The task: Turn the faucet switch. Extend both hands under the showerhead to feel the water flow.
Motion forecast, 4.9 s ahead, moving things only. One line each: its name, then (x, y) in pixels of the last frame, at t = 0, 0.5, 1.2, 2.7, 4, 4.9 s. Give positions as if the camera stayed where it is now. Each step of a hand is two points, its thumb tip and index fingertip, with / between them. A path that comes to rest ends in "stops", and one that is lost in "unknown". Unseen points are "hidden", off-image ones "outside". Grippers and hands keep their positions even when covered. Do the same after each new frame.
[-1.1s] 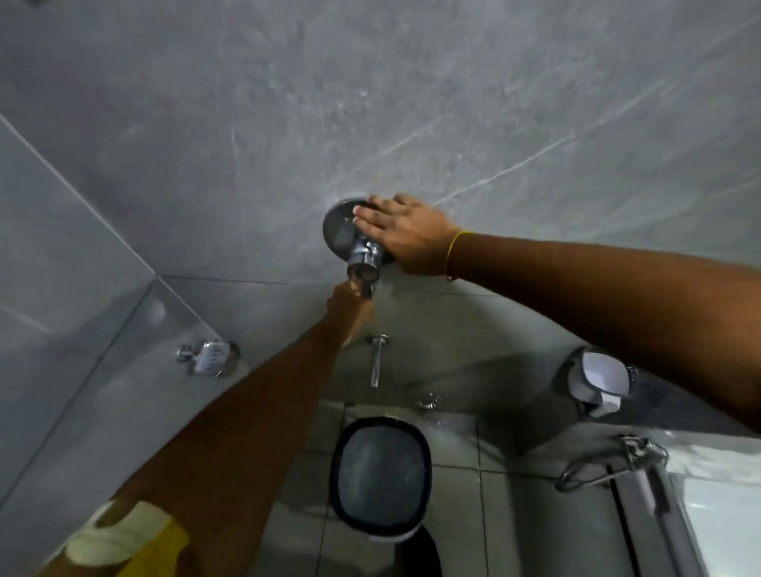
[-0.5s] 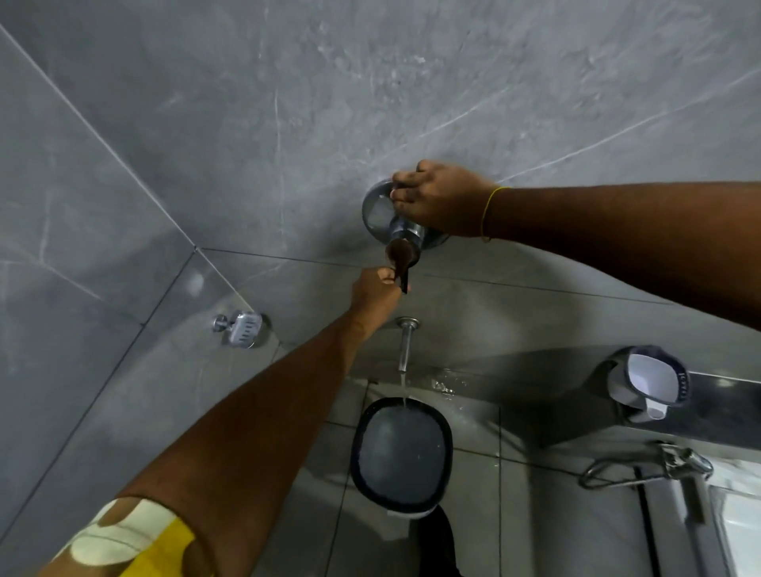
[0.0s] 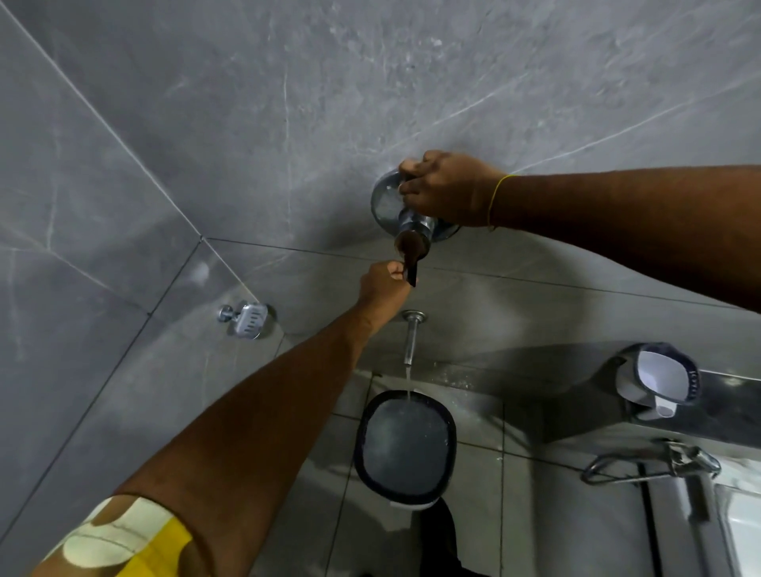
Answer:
left hand: (410, 276)/(412, 283) (403, 278)/(409, 283) (411, 276)/(411, 283) (290, 277)/(284, 223) unknown
right hand: (417, 194)/(417, 195) (416, 194)/(415, 196) (417, 192)/(417, 192) (419, 213)/(426, 202) unknown

